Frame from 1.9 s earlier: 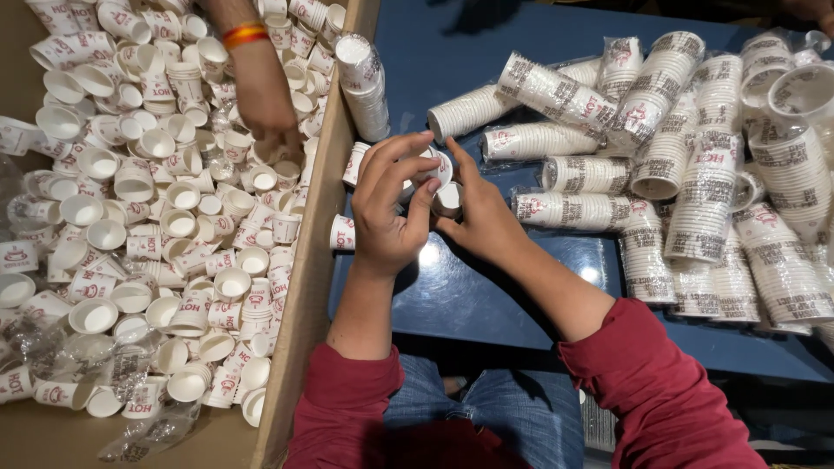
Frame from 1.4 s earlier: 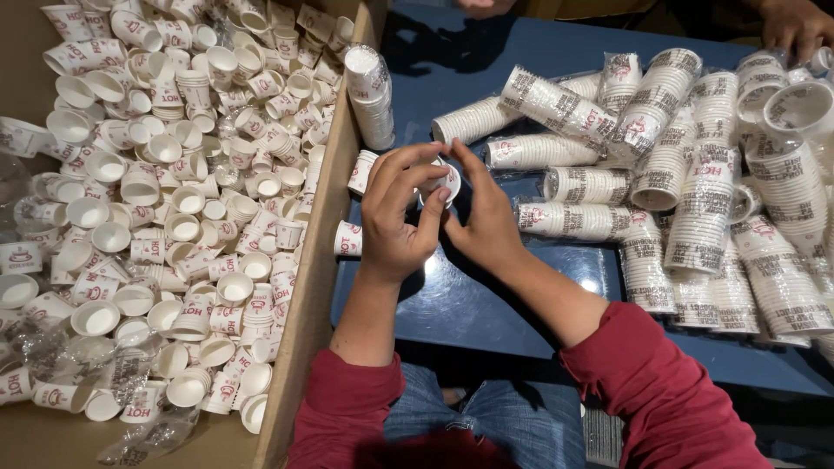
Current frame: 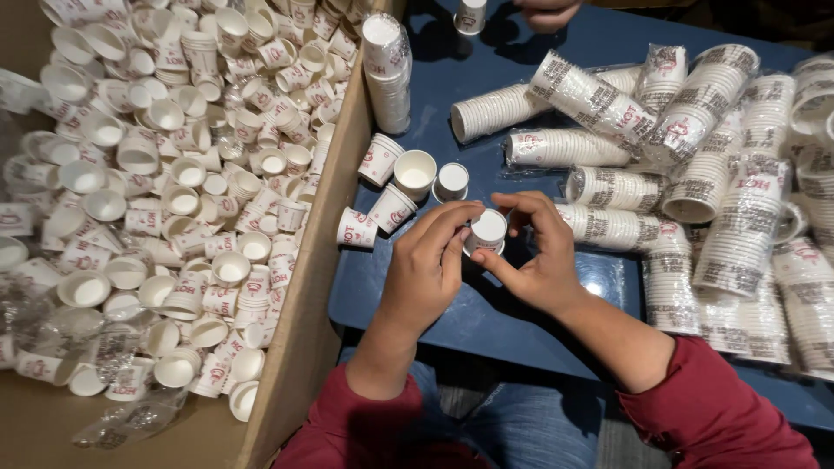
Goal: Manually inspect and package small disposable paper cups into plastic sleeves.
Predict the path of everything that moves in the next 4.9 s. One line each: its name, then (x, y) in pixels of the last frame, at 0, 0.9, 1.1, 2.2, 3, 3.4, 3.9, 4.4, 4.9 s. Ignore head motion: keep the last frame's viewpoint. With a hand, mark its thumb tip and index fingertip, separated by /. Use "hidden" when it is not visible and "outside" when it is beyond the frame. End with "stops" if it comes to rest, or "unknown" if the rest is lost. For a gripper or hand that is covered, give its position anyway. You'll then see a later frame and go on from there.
small white paper cup with red print: (486, 233) (466, 251) (477, 257) (460, 260) (464, 255) (467, 257) (460, 252) stops
small white paper cup with red print: (451, 182) (451, 182) (451, 182) (451, 182) (459, 185) (466, 198) (482, 208) (478, 210) (476, 233)
left hand: (461, 231)/(478, 211) (457, 267)/(461, 235) (462, 269)/(464, 249) (423, 229)/(420, 175) (471, 278)/(466, 249) (478, 276)/(463, 258) (471, 248)/(450, 206) (465, 244)/(453, 211) (477, 266)/(465, 218)
right hand: (472, 255)/(498, 200) (458, 283)/(471, 234) (468, 294)/(486, 249) (468, 239)/(464, 179) (466, 219)/(454, 195) (468, 222)/(468, 209) (497, 230)/(514, 186) (506, 222)/(509, 198) (491, 261)/(501, 233)

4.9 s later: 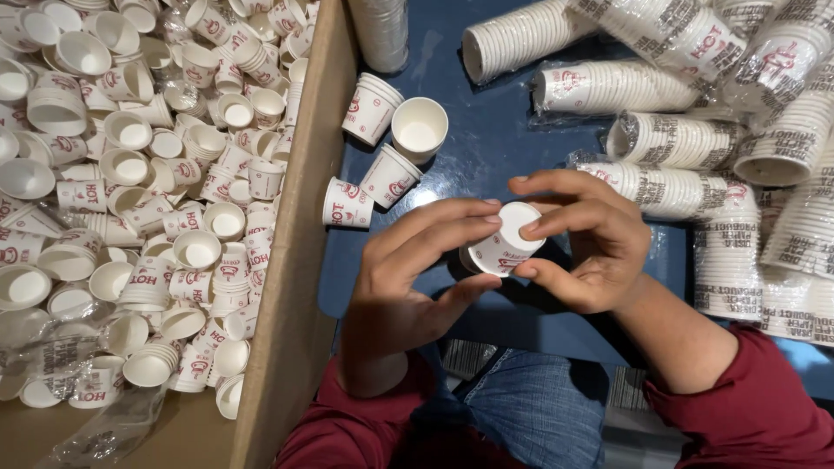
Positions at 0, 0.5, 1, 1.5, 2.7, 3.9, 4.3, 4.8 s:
small white paper cup with red print: (506, 240) (496, 268) (491, 263) (486, 261) (492, 254) stops
short stack of nested paper cups: (418, 128) (418, 128) (418, 128) (418, 128) (460, 157) (461, 163) (493, 183) (457, 178)
small white paper cup with red print: hidden hidden hidden hidden hidden (479, 150) (516, 173) (523, 159)
left hand: (506, 281)/(492, 220) (479, 272)/(495, 252) (472, 268)/(480, 256) (473, 265)/(474, 260) (460, 234)/(467, 185) (502, 274)/(476, 180) (513, 315)/(491, 206) (478, 248)/(456, 185)
right hand: (518, 262)/(532, 227) (501, 295)/(520, 273) (499, 290)/(514, 266) (494, 286)/(511, 268) (525, 255)/(501, 202) (537, 225)/(507, 182) (569, 226)/(549, 167) (530, 215)/(520, 185)

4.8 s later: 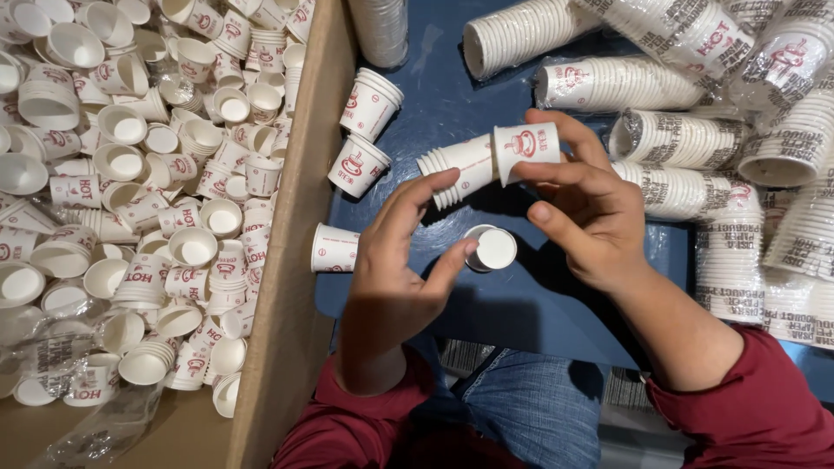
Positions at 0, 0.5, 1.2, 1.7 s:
short stack of nested paper cups: (459, 171) (463, 203) (457, 194) (464, 172)
small white paper cup with red print: (526, 151) (562, 163) (511, 180) (568, 156)
left hand: (479, 243)/(458, 177) (447, 230)/(423, 184) (452, 211)/(436, 166) (497, 235)/(483, 206)
right hand: (533, 209)/(523, 179) (551, 193)/(541, 178) (485, 206)/(482, 160) (551, 176)/(549, 133)

